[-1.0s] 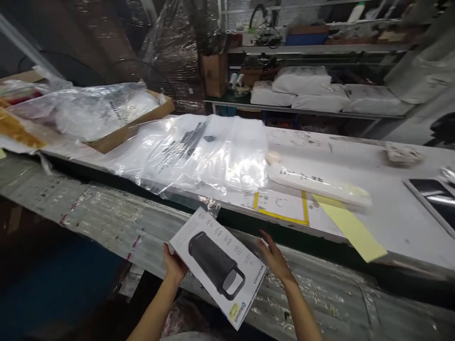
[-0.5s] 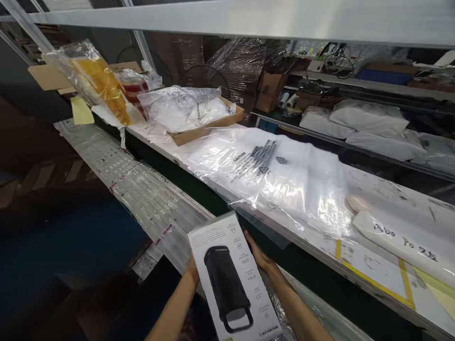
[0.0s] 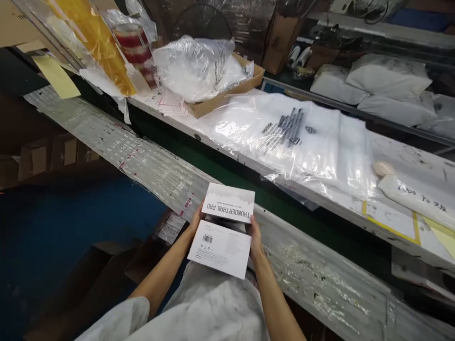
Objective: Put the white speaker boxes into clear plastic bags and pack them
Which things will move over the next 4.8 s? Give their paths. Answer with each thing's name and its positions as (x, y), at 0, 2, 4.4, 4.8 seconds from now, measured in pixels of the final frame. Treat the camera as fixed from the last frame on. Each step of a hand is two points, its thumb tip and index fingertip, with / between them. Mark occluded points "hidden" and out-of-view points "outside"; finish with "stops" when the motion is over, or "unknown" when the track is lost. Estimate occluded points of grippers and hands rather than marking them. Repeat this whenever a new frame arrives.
white speaker box: (220, 251) (230, 234) stops
white speaker box: (228, 205) (331, 272) (304, 249) (304, 249)
clear plastic bag: hidden hidden (276, 169) (340, 186)
left hand: (208, 200)/(218, 202) (333, 250)/(318, 237) (236, 110)/(241, 110) (255, 169)/(273, 134)
right hand: (256, 212)/(247, 204) (392, 328)/(361, 304) unknown

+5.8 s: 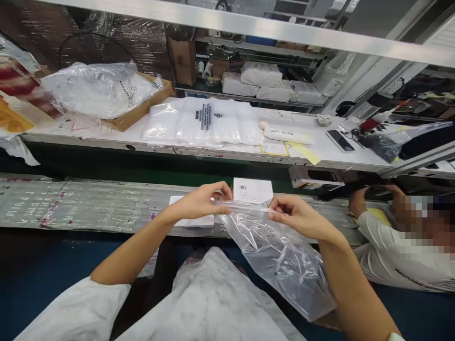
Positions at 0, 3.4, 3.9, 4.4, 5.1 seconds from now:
white speaker box: (191, 213) hidden (117, 196) (120, 209) (120, 209)
clear plastic bag: (277, 256) hidden (115, 197) (120, 209) (120, 209)
clear plastic bag: hidden hidden hidden (192, 122) (220, 139)

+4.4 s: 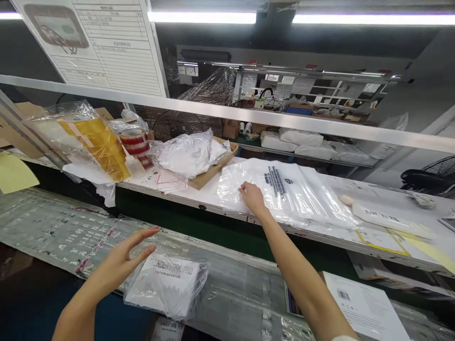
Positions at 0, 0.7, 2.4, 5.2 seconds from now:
white speaker box: (355, 308) (355, 308) (355, 308) outside
clear plastic bag: (274, 191) (386, 261) outside outside
left hand: (154, 247)/(158, 231) (345, 223)/(331, 217) outside outside
right hand: (242, 187)/(241, 189) outside unknown

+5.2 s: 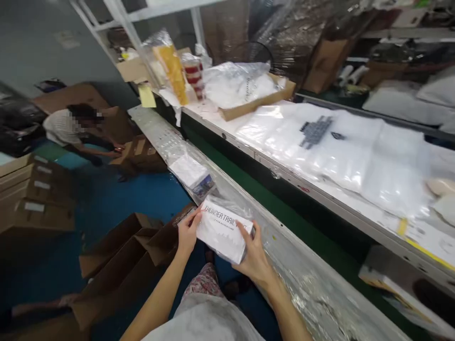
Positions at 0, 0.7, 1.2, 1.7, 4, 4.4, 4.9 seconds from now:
white speaker box: (192, 175) (192, 175) (196, 165) (198, 168) (161, 228) (176, 222) (173, 232)
white speaker box: (224, 229) (192, 197) (175, 180) (174, 188) (140, 247) (163, 239) (159, 247)
clear plastic bag: (192, 175) (192, 175) (195, 164) (198, 168) (161, 228) (176, 221) (175, 232)
clear plastic bag: (225, 227) (198, 203) (182, 189) (179, 192) (140, 251) (163, 242) (159, 251)
right hand: (232, 259)/(239, 221) (172, 205)/(173, 185) (167, 177)/(184, 163) (177, 168)/(183, 170) (140, 247)/(145, 246) (161, 225)/(164, 227) (149, 248)/(151, 249)

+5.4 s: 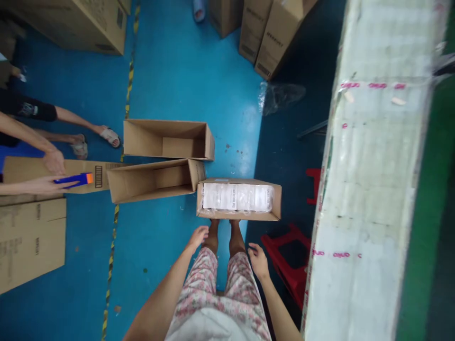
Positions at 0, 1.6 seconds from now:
white speaker box: (229, 197) (269, 173)
white speaker box: (212, 196) (268, 157)
clear plastic bag: (230, 197) (269, 173)
clear plastic bag: (212, 196) (268, 157)
open brown cardboard carton: (239, 200) (279, 184)
left hand: (209, 229)/(209, 230) (248, 174)/(242, 169)
right hand: (251, 250)/(250, 246) (266, 216)/(265, 216)

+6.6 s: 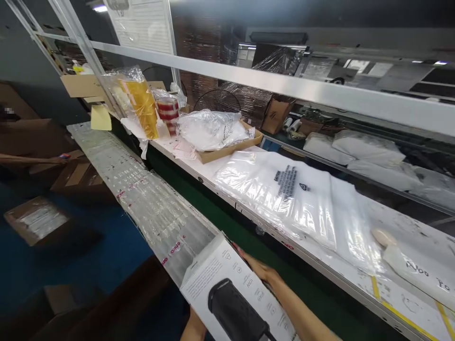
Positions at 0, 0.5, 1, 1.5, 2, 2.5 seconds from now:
white speaker box: (235, 301) (227, 311) (226, 312) stops
white speaker box: hidden (237, 261) (249, 265) stops
clear plastic bag: (284, 194) (284, 194) (284, 194) (279, 189) (334, 216) outside
left hand: (202, 281)/(205, 269) (208, 254)/(215, 242) (213, 224)/(219, 233) (242, 167)/(244, 168) (275, 251)/(301, 176) (352, 266)/(313, 277)

